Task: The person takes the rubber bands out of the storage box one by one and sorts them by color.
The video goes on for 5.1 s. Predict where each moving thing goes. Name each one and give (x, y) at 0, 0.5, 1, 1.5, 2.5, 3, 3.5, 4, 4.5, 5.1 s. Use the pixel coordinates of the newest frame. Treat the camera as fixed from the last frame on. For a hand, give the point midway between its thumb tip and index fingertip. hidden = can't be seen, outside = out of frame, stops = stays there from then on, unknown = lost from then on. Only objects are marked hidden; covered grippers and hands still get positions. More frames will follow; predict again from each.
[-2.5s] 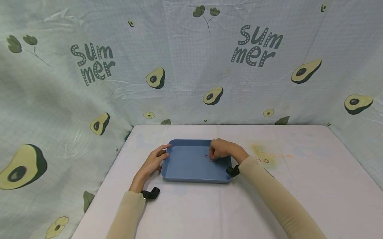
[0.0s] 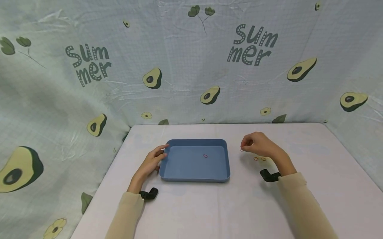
small red rubber band: (242, 150) (260, 154) (270, 157) stops
right hand: (240, 149) (258, 153) (268, 156) (269, 159) (269, 160) (266, 156) (270, 149) (268, 149) (261, 150) (242, 148)

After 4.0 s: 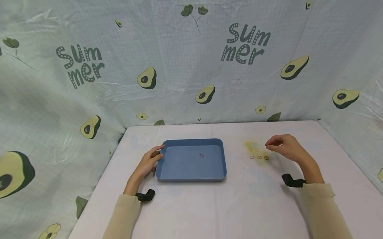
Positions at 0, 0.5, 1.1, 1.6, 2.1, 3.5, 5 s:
right hand: (263, 147) (257, 148) (238, 146) (219, 144) (204, 144) (200, 156) (199, 156)

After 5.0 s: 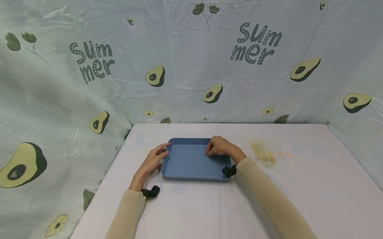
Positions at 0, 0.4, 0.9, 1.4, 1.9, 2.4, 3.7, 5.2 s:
small red rubber band: (206, 155) (207, 155) (208, 155) (208, 153) (215, 149) (230, 147) (280, 150) (282, 160)
right hand: (205, 155) (206, 156) (206, 155) (205, 151) (214, 148) (228, 147) (277, 153) (280, 161)

